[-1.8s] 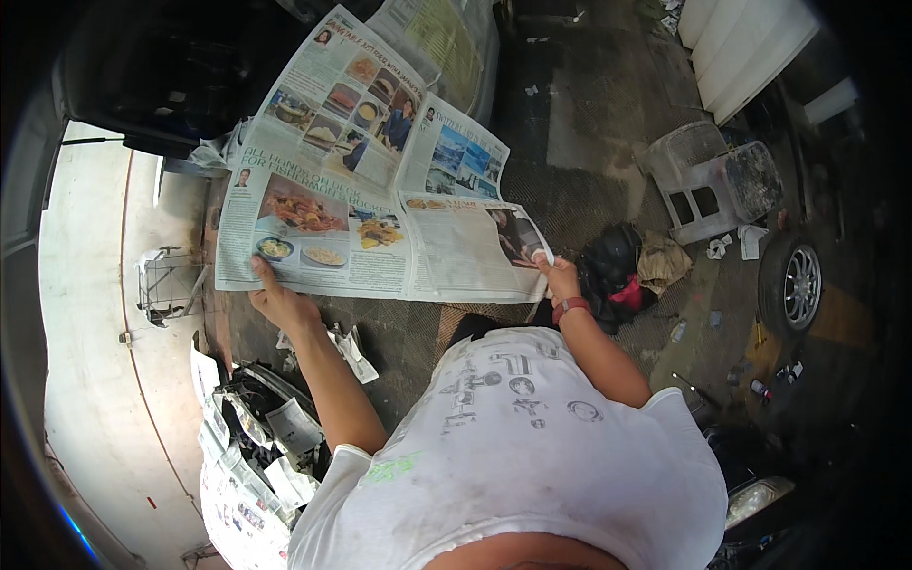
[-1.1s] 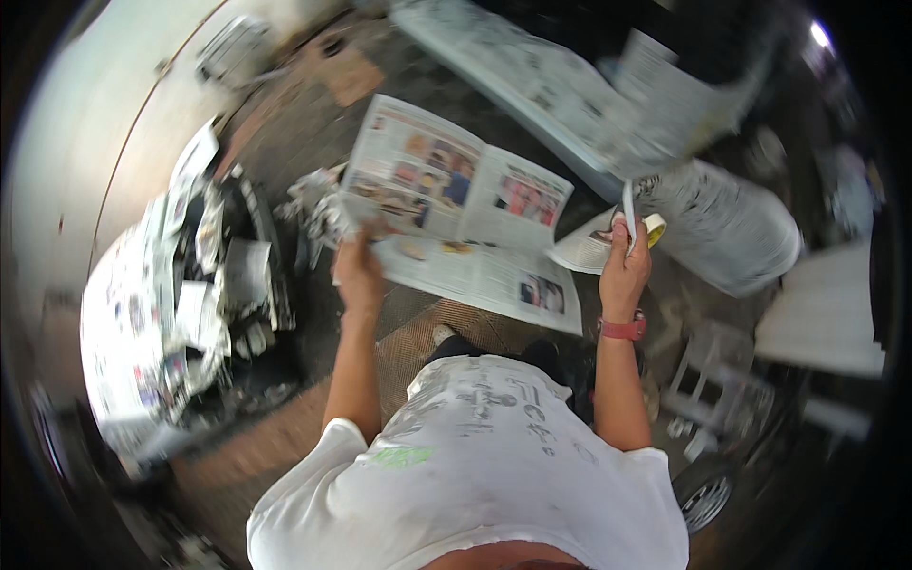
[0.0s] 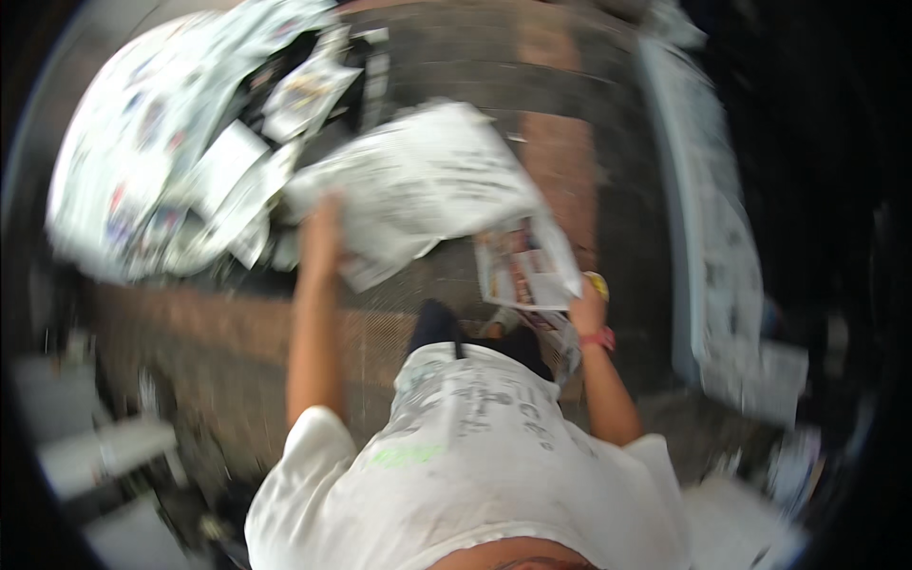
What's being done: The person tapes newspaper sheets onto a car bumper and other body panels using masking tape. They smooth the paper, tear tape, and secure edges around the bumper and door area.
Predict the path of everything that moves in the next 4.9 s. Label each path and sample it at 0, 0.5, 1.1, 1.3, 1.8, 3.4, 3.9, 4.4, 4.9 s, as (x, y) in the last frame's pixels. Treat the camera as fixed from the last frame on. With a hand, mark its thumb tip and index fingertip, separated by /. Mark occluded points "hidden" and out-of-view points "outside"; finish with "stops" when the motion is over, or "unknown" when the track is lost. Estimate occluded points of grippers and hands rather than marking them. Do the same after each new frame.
newspaper sheet with food and seaside photos: (413, 185) (218, 189) (232, 229) (232, 229) hidden hidden hidden hidden hidden
Lifestyle newspaper sheet: (527, 264) (559, 319) (606, 372) (665, 433) (708, 435) (829, 402) (846, 409) stops
roll of masking tape: (596, 286) (627, 342) (665, 430) (680, 501) hidden hidden (834, 456) (822, 438) (813, 443)
left hand: (329, 197)/(339, 197) (208, 185)/(213, 184) (529, 275)/(547, 210) (684, 381)/(724, 345) (798, 322)/(799, 320) (811, 402)/(832, 410) (822, 416)/(842, 423) (831, 431)/(835, 425) (834, 422)/(837, 415)
right hand: (577, 292)/(576, 273) (580, 390)/(596, 381) (647, 425)/(659, 419) (681, 486)/(683, 477) (737, 492)/(739, 491) unknown

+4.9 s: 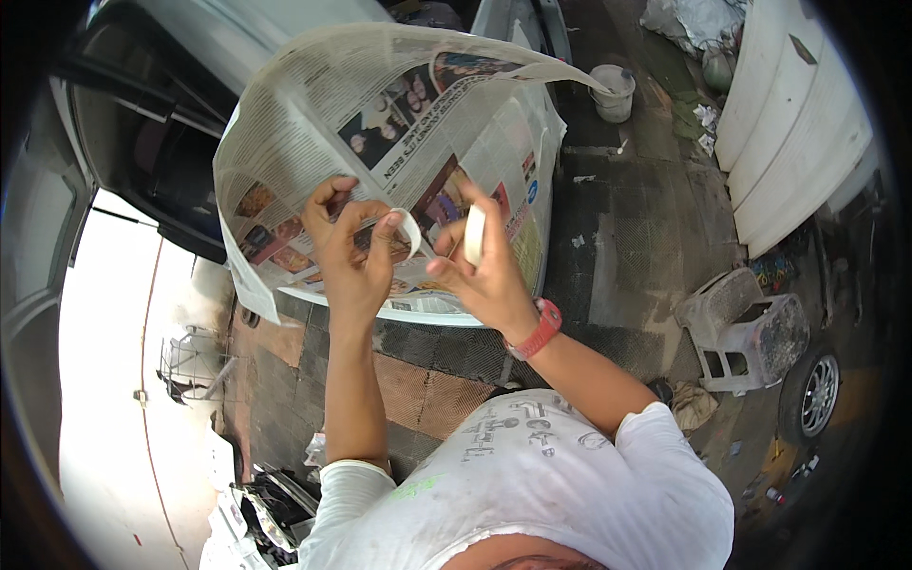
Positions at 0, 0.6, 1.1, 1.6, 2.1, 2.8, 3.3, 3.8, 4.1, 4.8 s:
Lifestyle newspaper sheet: (378, 164) (388, 179) (396, 157) (380, 154) (389, 160) (385, 178) (383, 171) (373, 170) (374, 173) (360, 179)
roll of masking tape: (475, 235) (578, 83) outside outside (473, 16) (451, 253) (491, 210) (587, 127) (575, 90) (539, 87)
strip of masking tape: (408, 231) (526, 86) outside hidden hidden hidden hidden outside stops
strip of masking tape: hidden hidden hidden hidden hidden (419, 251) (411, 238) (529, 119) (538, 98) (488, 93)
left hand: (399, 217)/(385, 215) (404, 213)/(373, 179) (398, 215)/(374, 191) (407, 228)/(378, 204) (403, 220)/(370, 193) (396, 235)/(382, 242) (400, 223)/(383, 231) (412, 212)/(368, 180) (410, 209)/(363, 181) (411, 214)/(364, 186)
right hand: (426, 259)/(445, 219) (515, 88)/(515, 80) outside outside (425, 25)/outside (431, 283)/(423, 243) (427, 241)/(436, 224) (544, 126)/(536, 126) (517, 103)/(537, 106) (486, 95)/(507, 93)

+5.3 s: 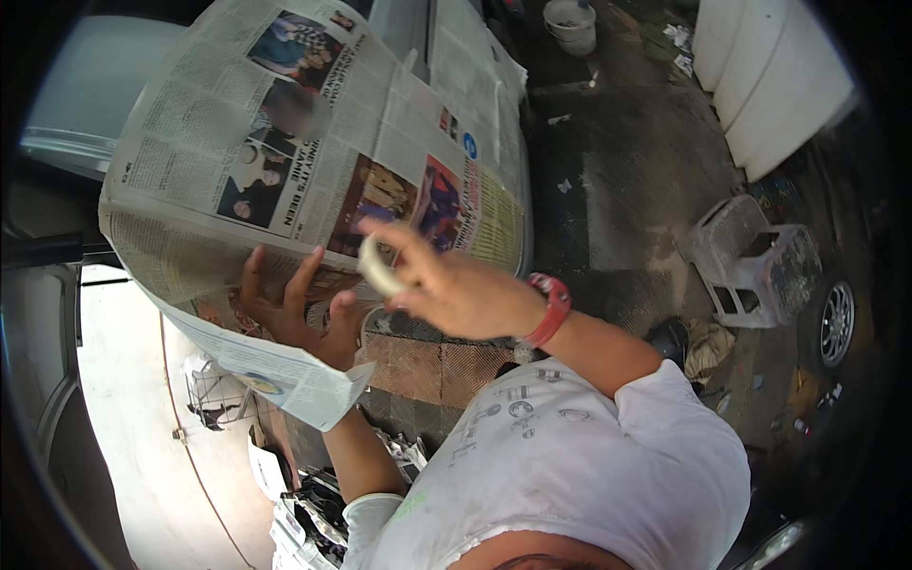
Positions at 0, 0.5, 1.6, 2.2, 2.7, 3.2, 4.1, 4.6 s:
Lifestyle newspaper sheet: (292, 207) (306, 216) (294, 221) (300, 225) (262, 267) stops
roll of masking tape: (383, 265) (405, 294) (491, 108) (518, 140) (405, 248) (331, 348) (474, 362) (502, 367)
strip of masking tape: hidden (362, 302) (429, 95) hidden hidden hidden hidden hidden
strip of masking tape: hidden hidden hidden hidden hidden hidden (343, 287) (250, 179)
left hand: (350, 281)/(315, 255) (332, 277)/(323, 296) (332, 247)/(295, 235) (336, 244)/(305, 229) (192, 416)/(166, 342) (338, 359)/(322, 340) (341, 288)/(331, 292) (257, 176)/(252, 175)
right hand: (399, 291)/(376, 211) (392, 314)/(382, 297) (428, 97)/(440, 110) (470, 125)/(494, 112) (410, 278)/(385, 218) (353, 380)/(314, 322) (472, 377)/(475, 365) (499, 379)/(500, 371)

